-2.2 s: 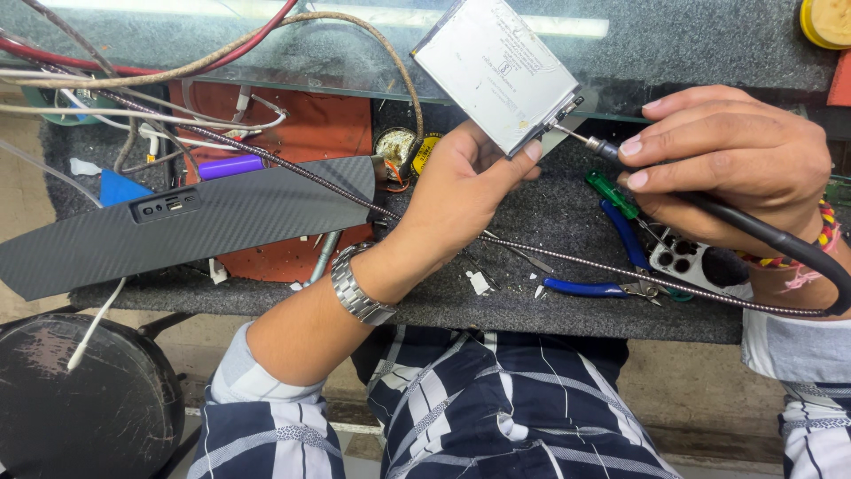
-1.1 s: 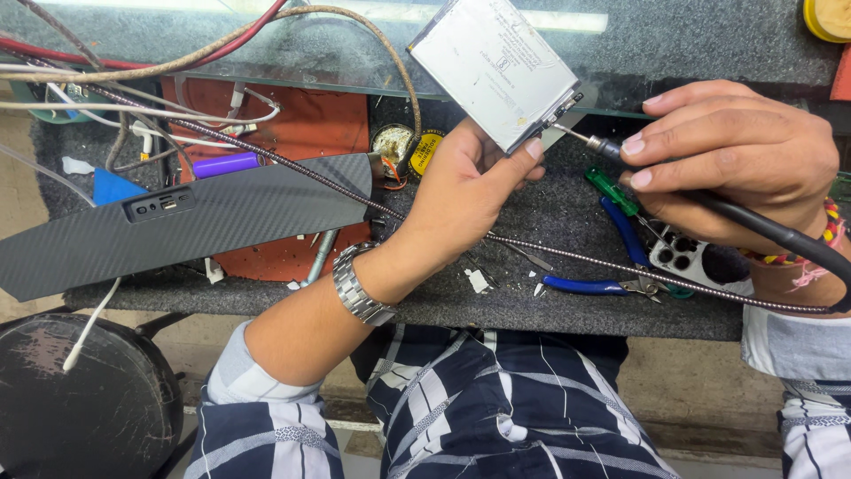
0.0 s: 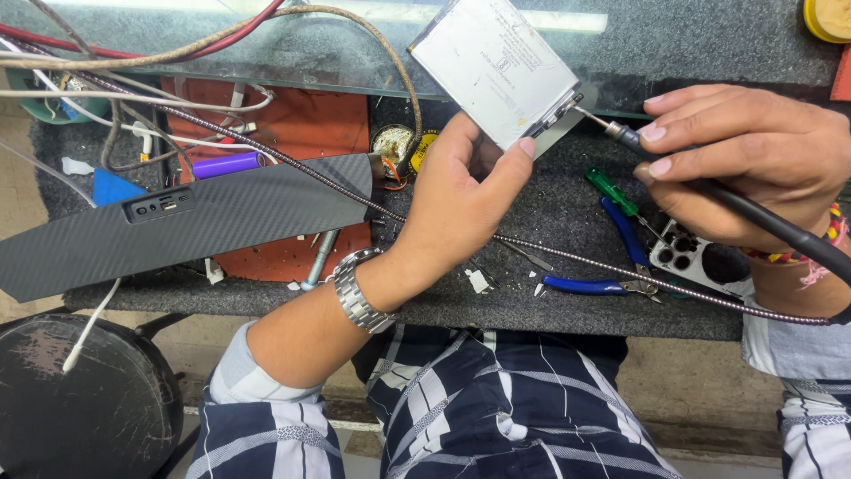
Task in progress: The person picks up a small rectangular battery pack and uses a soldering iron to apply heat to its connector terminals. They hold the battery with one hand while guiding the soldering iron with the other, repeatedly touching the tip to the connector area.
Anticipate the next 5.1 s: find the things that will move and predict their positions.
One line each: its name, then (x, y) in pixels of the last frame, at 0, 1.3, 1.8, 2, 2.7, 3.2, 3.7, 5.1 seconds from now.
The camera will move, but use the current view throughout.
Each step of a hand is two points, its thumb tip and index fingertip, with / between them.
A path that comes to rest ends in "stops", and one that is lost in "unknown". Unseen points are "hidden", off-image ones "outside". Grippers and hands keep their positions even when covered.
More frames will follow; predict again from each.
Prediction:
black soldering iron: (710, 188) (702, 199) (701, 197) (700, 197) (691, 208) (686, 208) stops
thin battery circuit board strip: (549, 118) (535, 138) stops
right hand: (648, 176)/(661, 162) (641, 200)/(653, 186) (641, 199)/(652, 184) (643, 198)/(655, 184) (628, 207)/(641, 192) (625, 208)/(631, 195) stops

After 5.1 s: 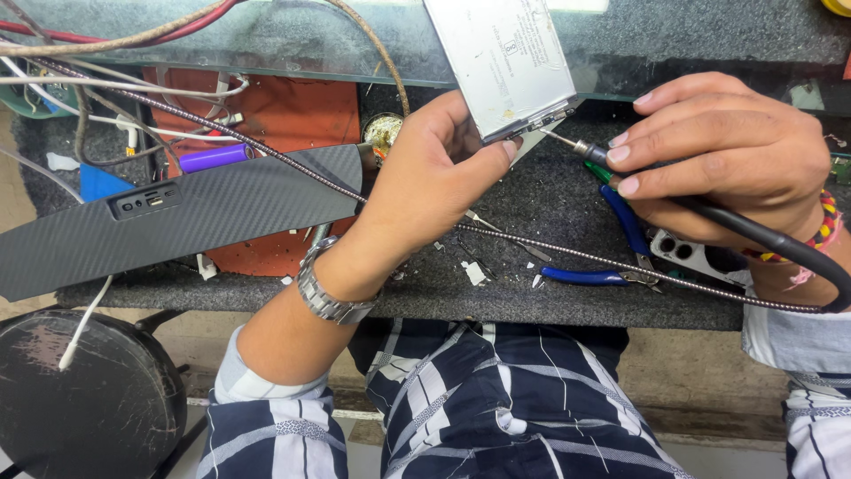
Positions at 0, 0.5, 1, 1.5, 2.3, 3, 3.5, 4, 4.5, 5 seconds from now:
silver rectangular battery pack: (500, 60) (496, 60) (499, 60) (494, 59) (480, 70) stops
left hand: (513, 147)/(522, 112) (473, 91)/(511, 121) (472, 93)/(520, 117) (472, 105)/(520, 117) (470, 127)/(527, 135) (526, 150)/(524, 125) stops

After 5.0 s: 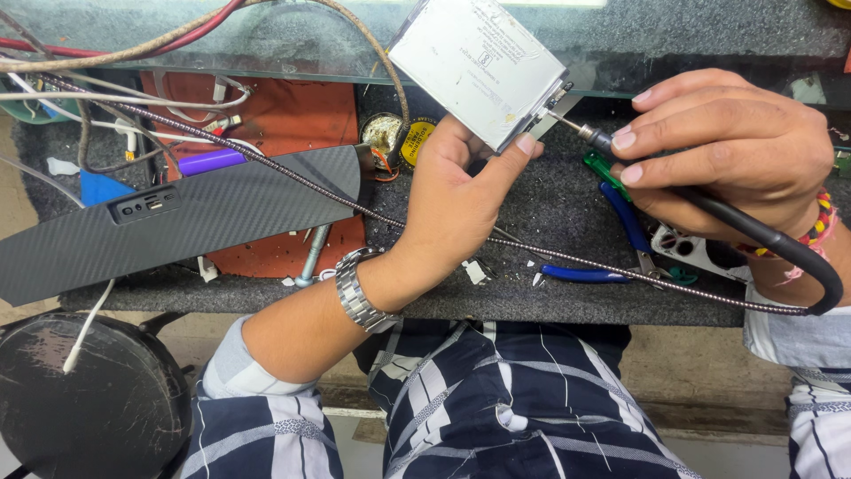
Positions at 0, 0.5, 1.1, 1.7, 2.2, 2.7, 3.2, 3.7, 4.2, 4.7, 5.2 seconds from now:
silver rectangular battery pack: (477, 67) (478, 66) (476, 66) (447, 59) (501, 59) stops
thin battery circuit board strip: (537, 114) (537, 115) (537, 114) (500, 118) (524, 130) stops
left hand: (527, 142)/(521, 122) (527, 142)/(523, 124) (524, 143)/(520, 124) (443, 119)/(464, 107) (460, 105)/(491, 113) (508, 159)/(489, 101) (521, 147)/(500, 103) (507, 143)/(492, 101) stops
right hand: (621, 188)/(631, 171) (622, 188)/(626, 175) (624, 186)/(635, 172) (631, 178)/(643, 163) (631, 176)/(650, 161) (639, 188)/(653, 177) (637, 194)/(647, 182) (631, 198)/(641, 186) stops

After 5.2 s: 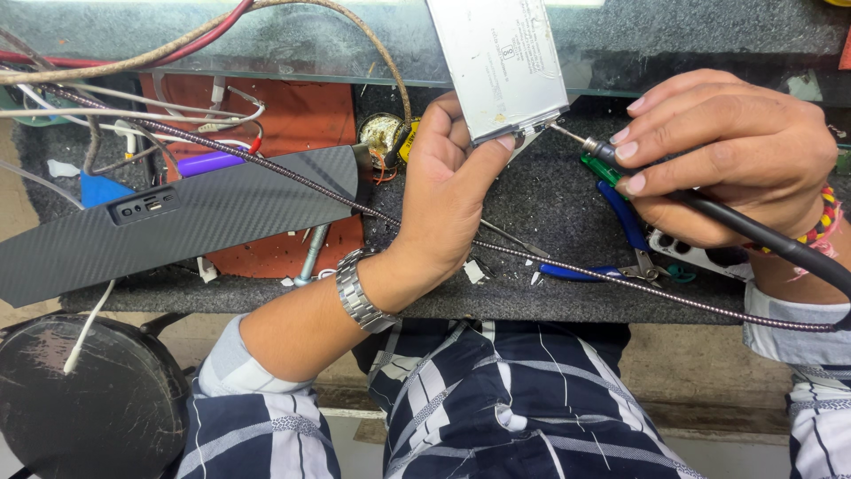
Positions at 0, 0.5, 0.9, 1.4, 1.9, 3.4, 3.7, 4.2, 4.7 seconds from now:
black soldering iron: (685, 196) (686, 196) (686, 196) (688, 195) (691, 195) (644, 76) (689, 76) (581, 123) (586, 118)
thin battery circuit board strip: (525, 130) (525, 131) (526, 131) (526, 130) (526, 130) (565, 157) (524, 74) (506, 75) (504, 78)
left hand: (505, 139)/(493, 99) (505, 140)/(493, 97) (505, 140)/(494, 100) (508, 139)/(496, 98) (508, 139)/(496, 98) (549, 158)/(544, 139) (494, 100)/(487, 79) (488, 94)/(475, 84) (501, 100)/(494, 71)
right hand: (627, 197)/(637, 183) (628, 197)/(638, 183) (628, 198)/(638, 184) (629, 194)/(638, 182) (632, 191)/(642, 180) (635, 37)/(619, 28) (660, 32)/(651, 24) (550, 106)/(552, 103) (555, 96)/(555, 94)

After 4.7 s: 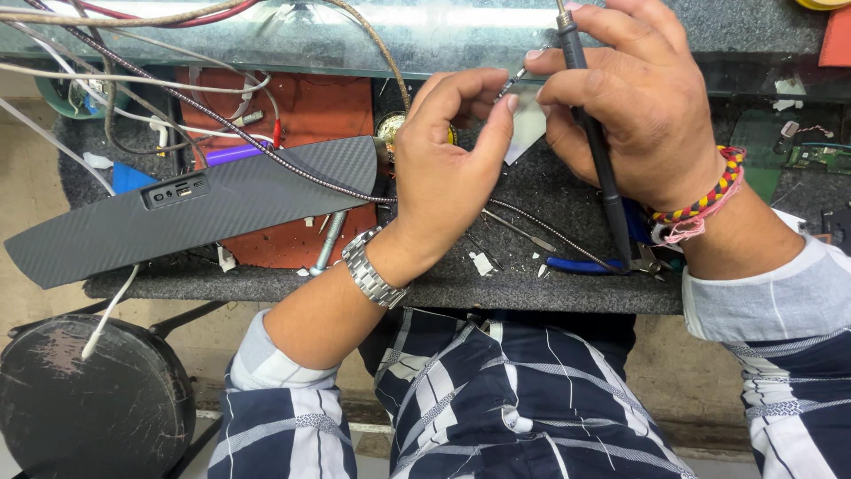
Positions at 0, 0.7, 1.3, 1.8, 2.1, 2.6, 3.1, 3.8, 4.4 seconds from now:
black soldering iron: (589, 120) (689, 89) (628, 163) (631, 167) (624, 170) (625, 168) (641, 156) (635, 155) (644, 144)
thin battery circuit board strip: (512, 82) (529, 69) (527, 82) (528, 85) (526, 87) (527, 84) stops
left hand: (509, 104)/(503, 77) (508, 113)/(509, 96) (510, 132)/(506, 116) (514, 136)/(510, 121) (515, 136)/(511, 121) (516, 136)/(511, 121) (516, 134)/(513, 121) (516, 134)/(512, 118) (515, 130)/(512, 112)
right hand: (559, 100)/(560, 96) (702, 110)/(642, 70) (588, 161)/(600, 138) (587, 158)/(602, 137) (581, 161)/(593, 143) (583, 158)/(596, 141) (601, 150)/(613, 129) (596, 146)/(607, 127) (604, 140)/(621, 117)

